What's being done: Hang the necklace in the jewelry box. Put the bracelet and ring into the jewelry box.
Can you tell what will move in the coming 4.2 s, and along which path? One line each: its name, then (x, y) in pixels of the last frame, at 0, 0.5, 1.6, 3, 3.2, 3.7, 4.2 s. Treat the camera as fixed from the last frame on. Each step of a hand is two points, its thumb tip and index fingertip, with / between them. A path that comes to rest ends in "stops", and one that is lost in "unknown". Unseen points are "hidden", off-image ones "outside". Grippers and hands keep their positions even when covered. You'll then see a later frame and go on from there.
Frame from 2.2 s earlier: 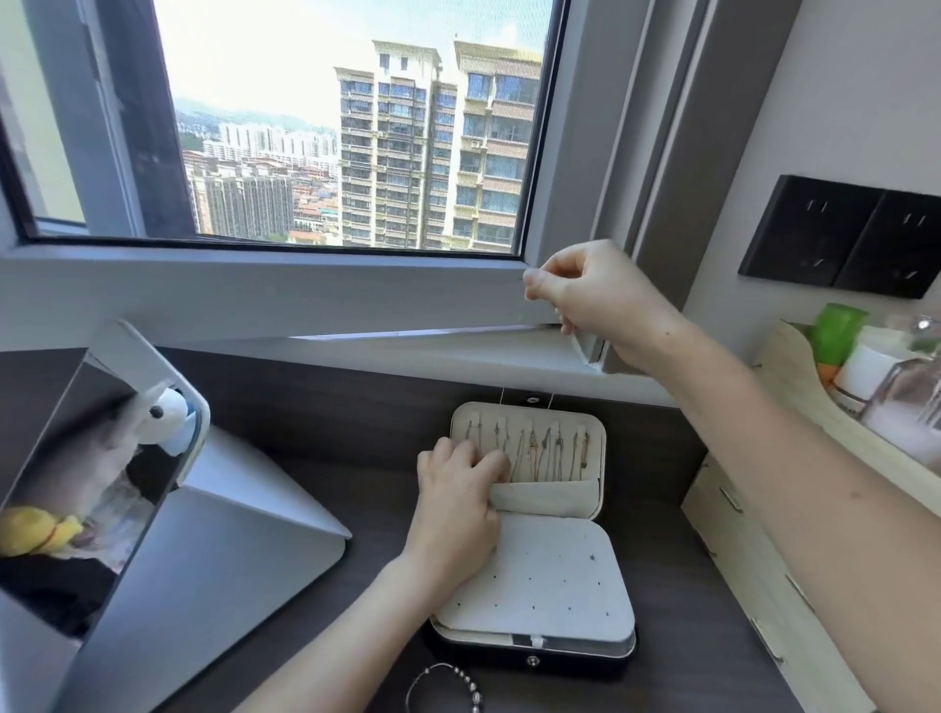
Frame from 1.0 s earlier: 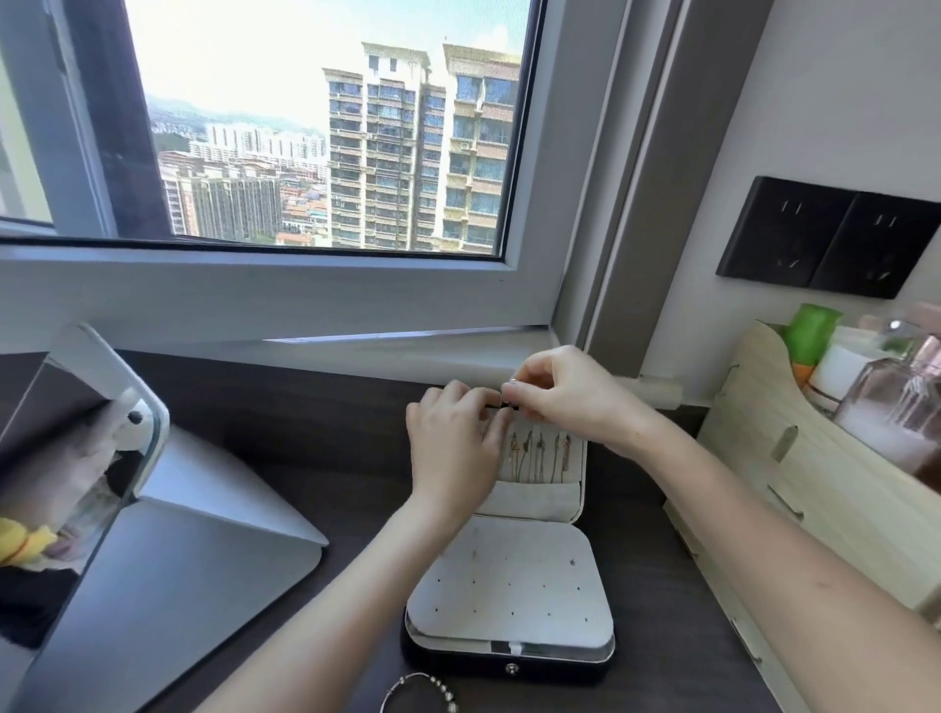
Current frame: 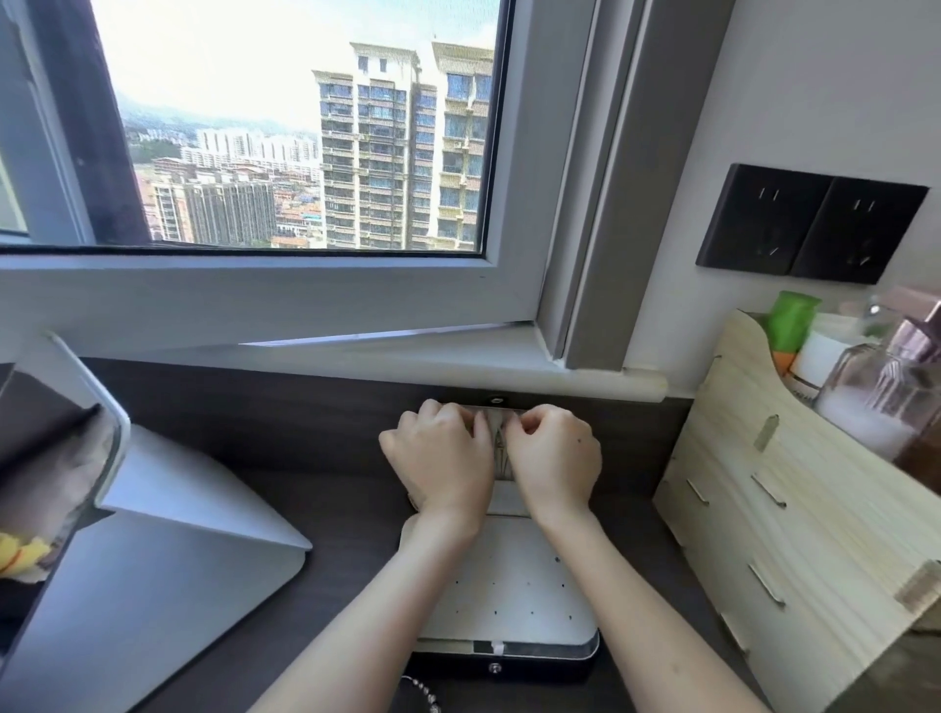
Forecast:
black jewelry box with white hinged earring panel: (500, 541) (500, 541) (494, 550) (486, 524) (491, 531) stops
plain silver bangle: hidden hidden outside outside outside outside (512, 569)
left hand: (482, 437)/(473, 448) (461, 487)/(463, 486) (467, 501)/(469, 491) (433, 455)/(394, 426) (435, 507)/(415, 496) outside (383, 712)/outside
right hand: (510, 403)/(510, 420) (510, 435)/(511, 451) (532, 505)/(525, 498) outside outside outside (543, 604)/(560, 600)

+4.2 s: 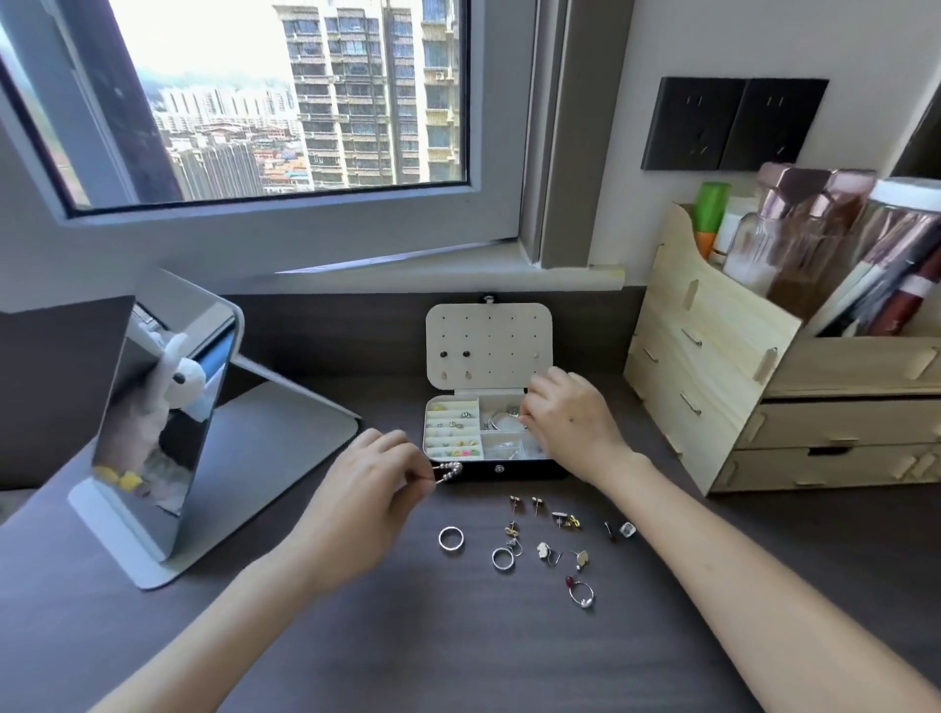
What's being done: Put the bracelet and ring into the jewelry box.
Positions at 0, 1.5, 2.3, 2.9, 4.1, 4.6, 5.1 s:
beaded silver bracelet: (443, 472) (524, 416) stops
silver band ring: (450, 538) (451, 538) (435, 382) (438, 407) (440, 413) stops
silver band ring: (503, 559) (497, 558) (449, 385) (450, 406) (459, 414) stops
left hand: (426, 479)/(423, 488) (461, 548)/(452, 543) (422, 376)/(423, 383) (431, 391)/(434, 395) (425, 404)/(428, 404) (481, 506)/(483, 510) (554, 544)/(546, 526)
right hand: (533, 439)/(544, 432) (496, 585)/(504, 573) (452, 386)/(444, 382) (450, 404)/(448, 385) (487, 418)/(480, 424) (556, 502)/(551, 505) (572, 547)/(564, 537)

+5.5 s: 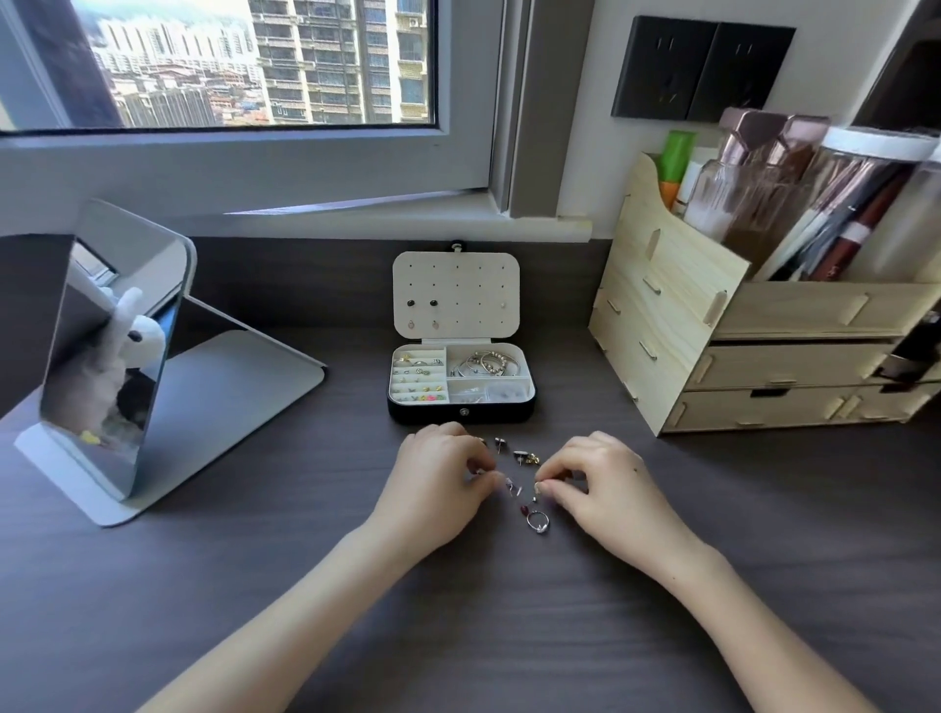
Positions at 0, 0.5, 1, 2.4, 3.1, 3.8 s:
white flower stud earring: (501, 479) (402, 403) (427, 366) (426, 377) (427, 376) (410, 384)
cream flower stud earring: (537, 488) (439, 367) (441, 380) (436, 376) hidden hidden
left hand: (505, 462)/(496, 456) (404, 397)/(394, 410) (428, 357)/(420, 361) (429, 365)/(422, 365) (425, 365)/(417, 367) (408, 380)/(400, 373)
right hand: (536, 479)/(531, 483) (435, 368)/(438, 370) (434, 379)/(443, 369) (448, 375)/(459, 372) (418, 372)/(432, 370) (433, 374)/(404, 372)

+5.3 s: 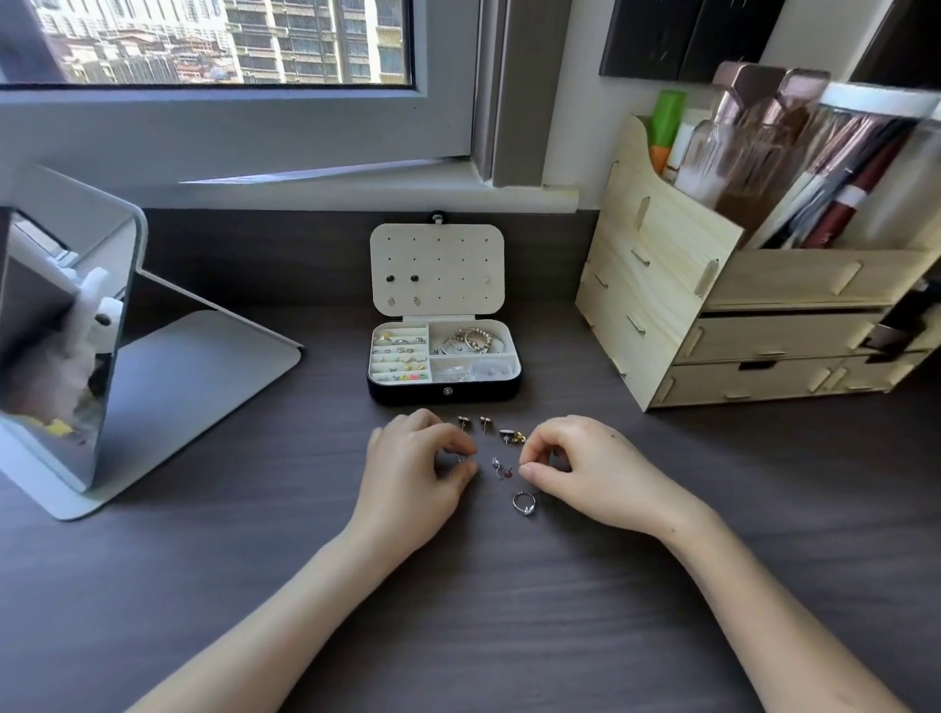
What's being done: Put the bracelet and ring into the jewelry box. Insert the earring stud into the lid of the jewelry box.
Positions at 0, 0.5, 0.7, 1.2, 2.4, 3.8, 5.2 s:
black jewelry box with white hinged earring panel: (441, 319) (441, 319) (441, 319) (441, 320) (434, 363) (396, 538) (396, 538)
dark red stud earring: (509, 472) (516, 435) (550, 388) hidden hidden (327, 467) (386, 419)
bunch of small metal earrings: (504, 442) (504, 442) (504, 442) (497, 469) (529, 523) (555, 550) (555, 550)
left hand: (479, 459)/(477, 455) (494, 437)/(493, 443) (394, 370)/(395, 381) (373, 315)/(384, 323) (369, 324)/(379, 330) (316, 463)/(331, 468) (389, 416)/(382, 430)
right hand: (515, 462)/(519, 471) (520, 426)/(518, 429) (555, 388)/(546, 394) (458, 484)/(443, 450) (533, 503)/(500, 503) (324, 462)/(328, 454) (379, 425)/(375, 456)

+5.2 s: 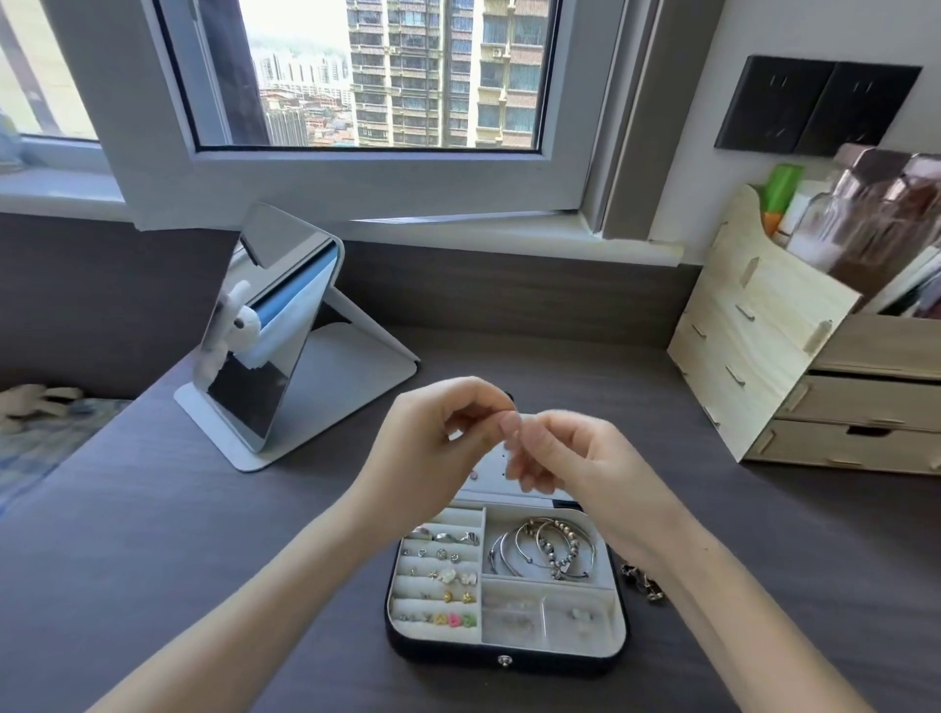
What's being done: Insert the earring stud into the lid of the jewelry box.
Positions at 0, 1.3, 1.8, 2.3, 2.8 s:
black jewelry box with white hinged earring panel: (506, 537) (506, 537) (510, 516) (517, 508) (505, 506)
dark red stud earring: (516, 422) (569, 414) (580, 418) (594, 411) (583, 415)
left hand: (520, 419)/(517, 428) (510, 403)/(514, 411) (519, 374)/(520, 380) (539, 368)/(532, 371) (539, 364)/(533, 369)
right hand: (516, 424)/(504, 451) (565, 410)/(572, 421) (576, 418)/(581, 418) (590, 415)/(596, 409) (581, 417)/(589, 420)

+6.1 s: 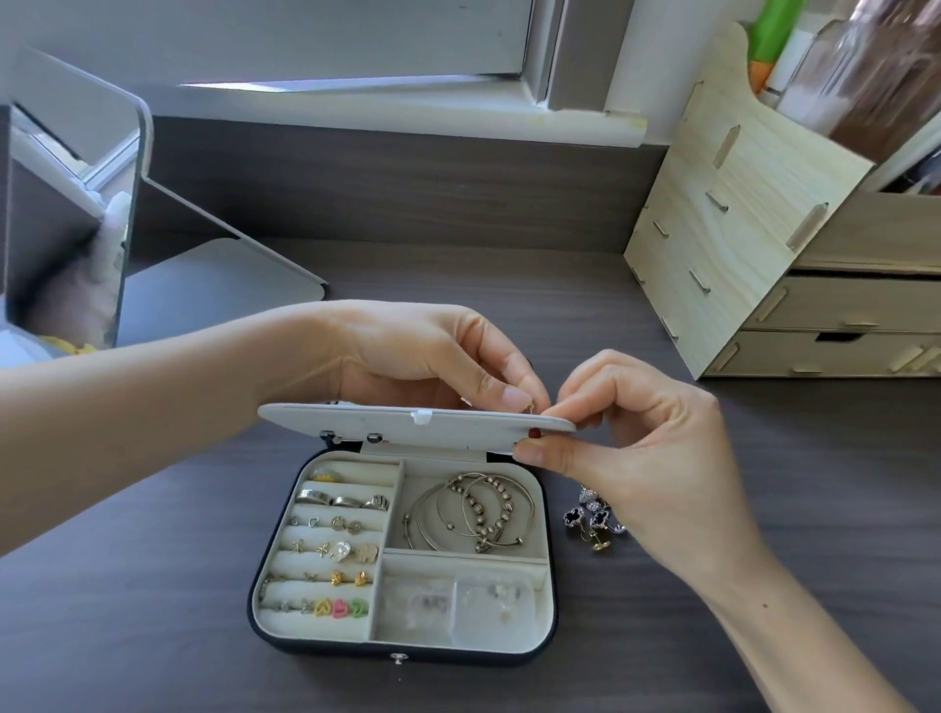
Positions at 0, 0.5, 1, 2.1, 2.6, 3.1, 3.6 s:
left hand: (516, 416)/(519, 415) (532, 421)/(524, 417) (527, 414)/(541, 421) (530, 412)/(538, 400) (531, 392)/(543, 410) (543, 406)/(537, 414) (560, 403)/(535, 416)

